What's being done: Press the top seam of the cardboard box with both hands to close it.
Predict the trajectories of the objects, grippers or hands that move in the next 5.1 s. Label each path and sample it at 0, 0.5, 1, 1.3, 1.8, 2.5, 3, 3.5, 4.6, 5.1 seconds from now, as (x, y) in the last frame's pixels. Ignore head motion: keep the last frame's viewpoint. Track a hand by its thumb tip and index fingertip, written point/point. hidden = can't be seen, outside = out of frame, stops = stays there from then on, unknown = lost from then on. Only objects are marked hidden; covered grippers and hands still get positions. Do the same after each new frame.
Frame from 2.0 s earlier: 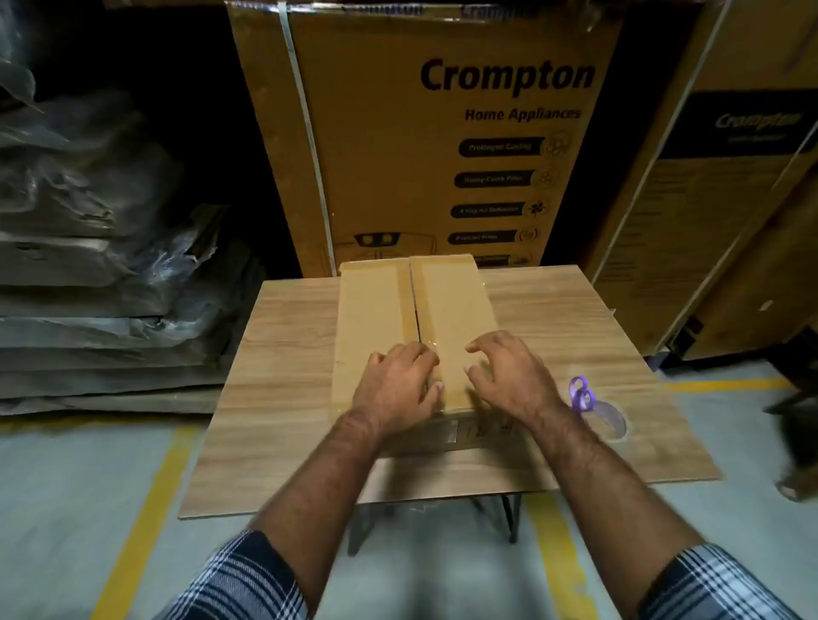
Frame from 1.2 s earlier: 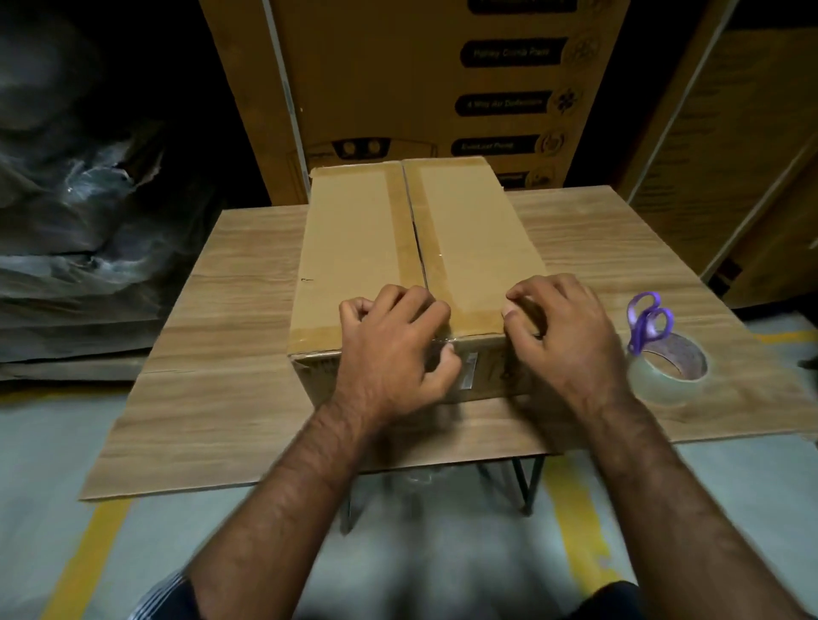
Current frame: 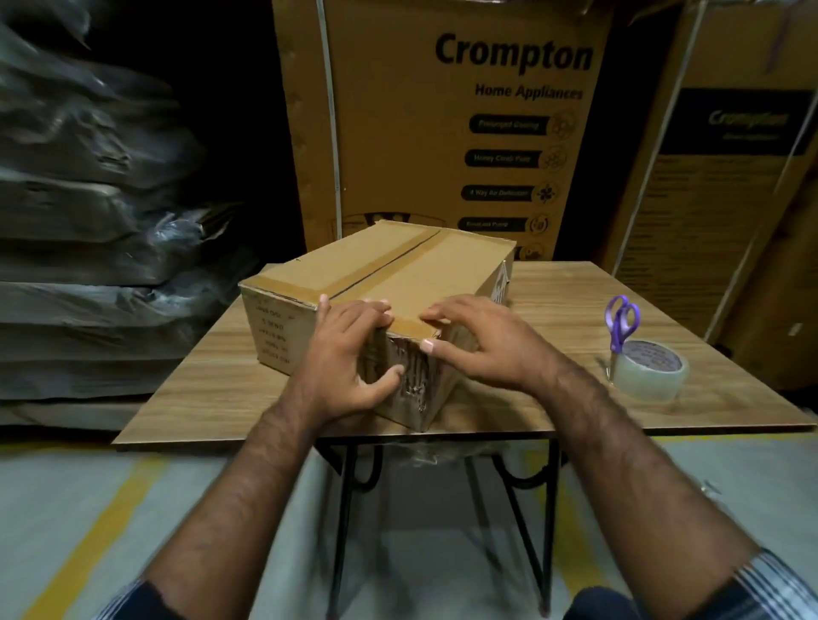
small cardboard box: (383, 304) (399, 299) (399, 299) stops
left hand: (400, 369)/(387, 326) (418, 370)/(398, 301) (433, 354)/(393, 306) (421, 356)/(392, 305) (413, 364)/(392, 306) (432, 388)/(393, 304) (428, 384)/(393, 304) (424, 378)/(395, 304) (416, 355)/(396, 304) (429, 352)/(397, 308)
right hand: (424, 339)/(420, 307) (443, 347)/(432, 298) (459, 349)/(436, 297) (443, 348)/(433, 296) (426, 349)/(432, 299) (423, 362)/(434, 300) (426, 361)/(435, 299) (427, 364)/(435, 301) (435, 341)/(442, 304) (447, 335)/(443, 304)

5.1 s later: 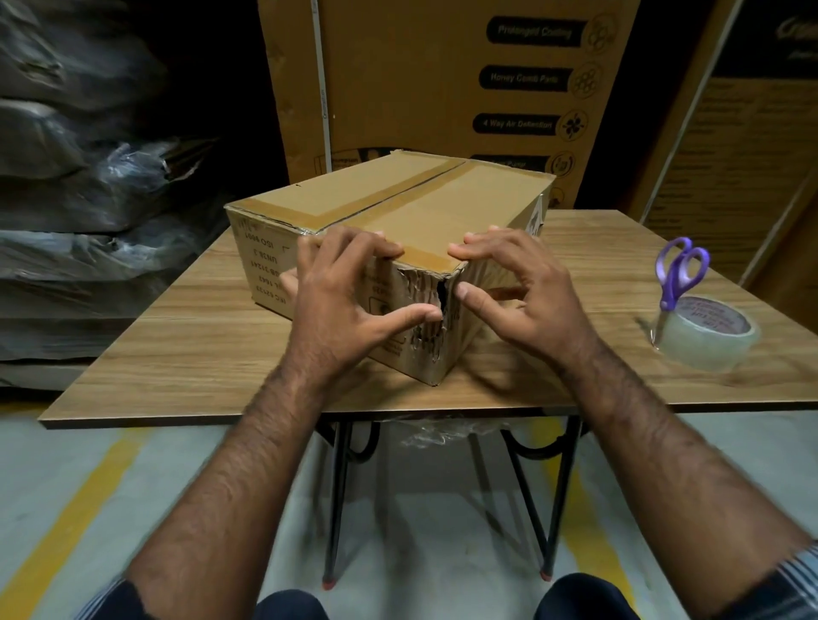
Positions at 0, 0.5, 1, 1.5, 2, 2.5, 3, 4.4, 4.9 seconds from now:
left hand: (440, 306)/(398, 250) (448, 307)/(401, 249) (458, 299)/(400, 254) (433, 278)/(395, 252) (440, 303)/(401, 248) (455, 319)/(400, 248) (436, 322)/(397, 244) (440, 283)/(400, 253) (460, 327)/(403, 246)
right hand: (463, 286)/(457, 245) (461, 287)/(458, 247) (453, 279)/(457, 250) (450, 278)/(452, 253) (461, 288)/(460, 246) (450, 313)/(458, 250) (449, 328)/(461, 248) (449, 285)/(458, 250) (474, 292)/(463, 250)

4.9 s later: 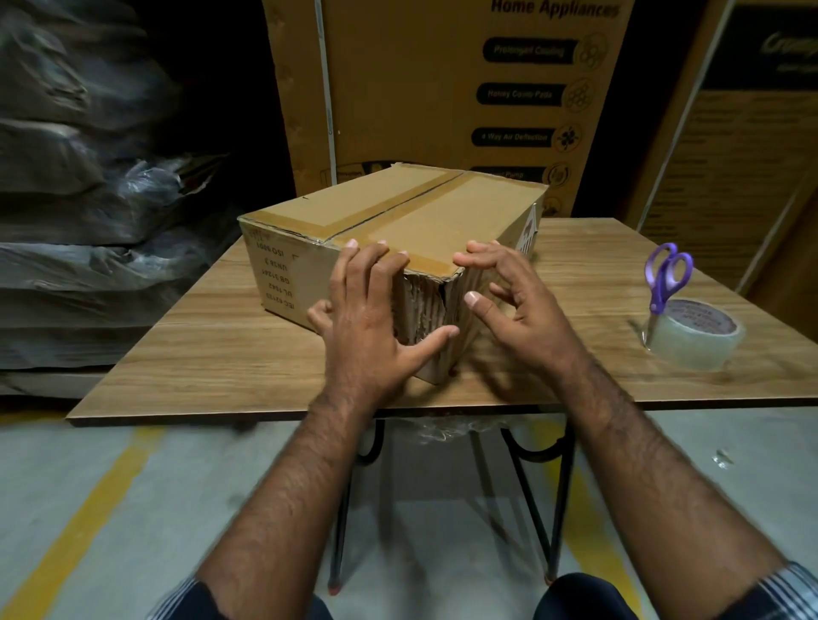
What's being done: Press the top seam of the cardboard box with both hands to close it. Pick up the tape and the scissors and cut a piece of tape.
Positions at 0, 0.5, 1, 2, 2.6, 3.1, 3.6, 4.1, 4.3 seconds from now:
purple-handled scissors: (663, 283) (663, 283) (663, 283) (663, 283) (663, 283) (663, 283) (663, 283) (657, 271) (643, 286)
roll of clear tape: (697, 334) (697, 334) (697, 334) (697, 334) (697, 334) (697, 334) (693, 330) (625, 331) (597, 330)
left hand: (457, 328)/(403, 254) (458, 328)/(404, 257) (434, 279)/(404, 259) (416, 310)/(390, 245) (451, 307)/(425, 241) (541, 373)/(534, 347) (620, 375)/(609, 354) (653, 335)/(600, 275) (646, 325)/(606, 255)
right hand: (470, 296)/(459, 257) (469, 302)/(458, 258) (459, 292)/(456, 257) (421, 344)/(466, 249) (479, 331)/(520, 248) (556, 338)/(565, 306) (677, 336)/(683, 318) (649, 334)/(637, 315) (633, 342)/(621, 324)

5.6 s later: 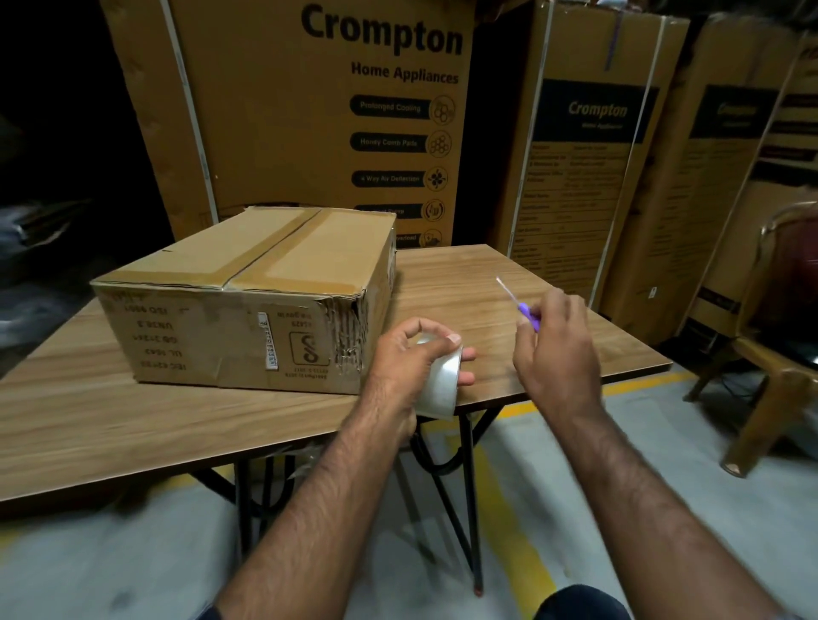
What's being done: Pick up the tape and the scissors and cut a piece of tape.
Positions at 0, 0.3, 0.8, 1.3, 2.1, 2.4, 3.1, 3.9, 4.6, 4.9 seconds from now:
purple-handled scissors: (525, 311) (508, 348) (517, 354) (536, 366) (536, 366) (536, 366) (514, 361) (541, 459) (513, 439) (501, 438)
roll of clear tape: (438, 376) (431, 381) (434, 378) (441, 420) (470, 482) (471, 477) (467, 482) (467, 496) stops
left hand: (464, 340)/(456, 336) (463, 352)/(446, 342) (468, 375)/(446, 347) (485, 390)/(466, 379) (478, 418)/(477, 440) (476, 417)/(478, 436) (481, 429)/(475, 436) (474, 436)/(476, 449) stops
right hand: (529, 320)/(536, 313) (510, 352)/(512, 344) (431, 342)/(436, 320) (482, 288)/(486, 289) (462, 358)/(460, 324) (456, 368)/(461, 332) (529, 365)/(526, 354) (560, 472)/(540, 458) (529, 445)/(514, 441) (520, 441)/(504, 440)

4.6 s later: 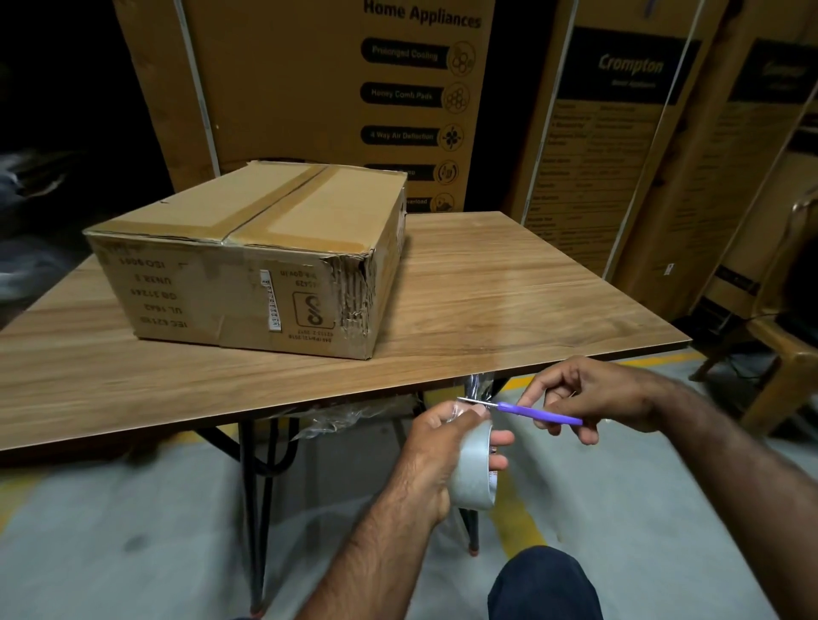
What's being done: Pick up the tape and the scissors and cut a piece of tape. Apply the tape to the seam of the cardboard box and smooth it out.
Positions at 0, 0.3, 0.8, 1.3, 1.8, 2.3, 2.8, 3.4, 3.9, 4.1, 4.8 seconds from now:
purple-handled scissors: (527, 412) (514, 409) (498, 438) (475, 444) (474, 367) (473, 307) (538, 257) (526, 264) stops
roll of clear tape: (473, 463) (472, 464) (455, 495) (419, 454) (424, 410) (446, 381) (545, 310) (553, 311) stops
cut piece of clear tape: hidden (468, 378) (468, 378) (468, 378) hidden hidden hidden hidden (465, 388) (475, 366) (393, 408)
left hand: (487, 411)/(488, 418) (485, 411)/(486, 418) (466, 429)/(473, 449) (439, 402)/(434, 372) (407, 367)/(427, 347) (436, 324)/(433, 330) (442, 346)/(442, 347) (431, 349)/(434, 352) (443, 384)/(454, 398) (435, 353)/(482, 391) (412, 318)/(419, 307)
right hand: (538, 418)/(523, 413) (529, 413)/(512, 412) (516, 447)/(501, 431) (491, 458)/(476, 421) (548, 339)/(537, 299) (446, 398)/(532, 257) (559, 315)/(562, 214) (504, 376)/(498, 397) (474, 352)/(473, 376) (477, 328)/(481, 356) (419, 390)/(415, 410)

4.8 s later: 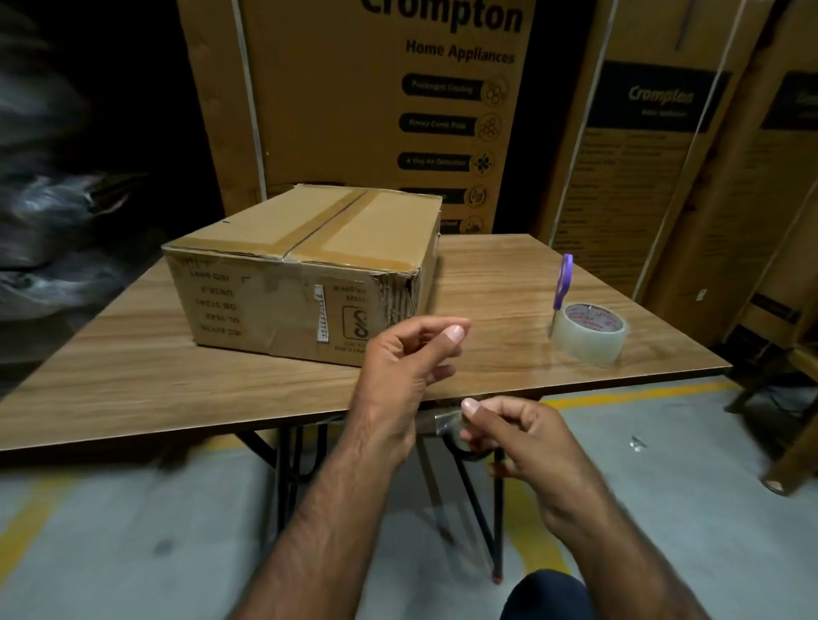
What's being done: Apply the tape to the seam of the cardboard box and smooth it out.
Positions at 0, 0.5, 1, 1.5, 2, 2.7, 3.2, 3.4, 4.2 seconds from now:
cut piece of clear tape: (442, 417) (449, 356) (409, 328) (407, 318) (409, 318) (408, 317) (410, 318) (407, 318) (402, 318)
left hand: (460, 332)/(467, 323) (456, 327)/(465, 319) (374, 297)/(371, 258) (391, 287)/(393, 264) (401, 291)/(392, 270) (408, 300)/(394, 270) (405, 283)/(388, 269) stops
right hand: (464, 401)/(459, 421) (457, 367)/(481, 317) (425, 318)/(434, 320) (417, 302)/(424, 302) (415, 298)/(423, 296) (421, 308)/(428, 305) (417, 297)/(424, 296) (414, 305)/(426, 295) (410, 324)/(444, 287)

